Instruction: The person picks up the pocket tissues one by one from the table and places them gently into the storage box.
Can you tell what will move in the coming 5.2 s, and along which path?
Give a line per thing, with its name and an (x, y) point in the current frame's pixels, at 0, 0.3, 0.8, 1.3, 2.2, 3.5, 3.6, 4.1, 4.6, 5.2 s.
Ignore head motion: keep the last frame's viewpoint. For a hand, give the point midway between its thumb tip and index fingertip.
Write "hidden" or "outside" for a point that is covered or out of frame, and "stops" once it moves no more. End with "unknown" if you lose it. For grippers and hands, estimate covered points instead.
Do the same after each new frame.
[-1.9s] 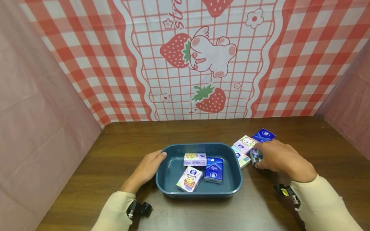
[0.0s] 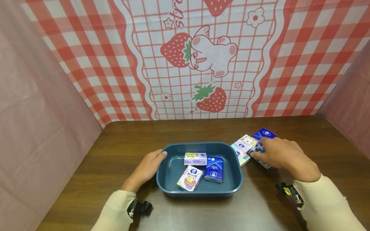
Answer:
blue-green floral tissue pack with black label: (261, 155) (260, 154) (259, 153) (258, 153) (256, 151) (254, 150) (254, 150) (253, 150) (251, 149) (247, 148)
right hand: (259, 149) (258, 148) (257, 148) (256, 146) (253, 145) (249, 142) (249, 142) (249, 142) (247, 141) (245, 138)

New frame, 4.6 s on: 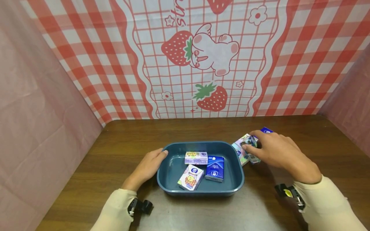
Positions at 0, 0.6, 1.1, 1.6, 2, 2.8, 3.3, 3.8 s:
blue-green floral tissue pack with black label: (253, 149) (248, 147) (244, 146) (239, 148) (234, 150) (226, 152) (219, 158) (215, 162)
right hand: (248, 140) (247, 137) (245, 136) (238, 139) (234, 142) (225, 145) (218, 153) (215, 159)

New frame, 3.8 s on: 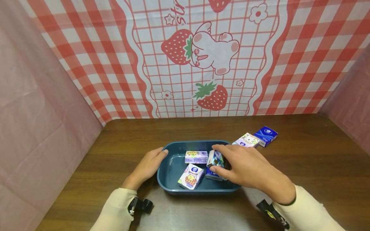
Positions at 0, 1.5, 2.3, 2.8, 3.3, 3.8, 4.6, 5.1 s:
blue-green floral tissue pack with black label: (216, 161) (212, 167) (213, 180) stops
right hand: (215, 158) (210, 163) (210, 166) (215, 163) (223, 155) (234, 146) (245, 142) (251, 142)

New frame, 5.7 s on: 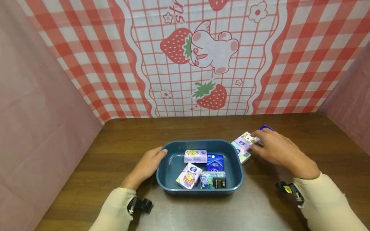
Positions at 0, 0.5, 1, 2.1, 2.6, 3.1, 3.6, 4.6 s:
dark blue tissue pack: (267, 129) (267, 129) (267, 129) (268, 137) (267, 139) (265, 145) stops
right hand: (253, 142) (254, 143) (254, 145) (261, 147) (265, 144) (264, 147) stops

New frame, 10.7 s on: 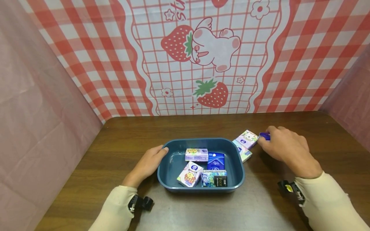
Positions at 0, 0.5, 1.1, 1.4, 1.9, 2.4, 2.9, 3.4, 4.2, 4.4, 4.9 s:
dark blue tissue pack: (265, 136) (263, 136) (261, 136) (259, 136) (258, 137) (256, 137) (255, 136) (253, 135) (249, 135) (247, 136) (241, 138)

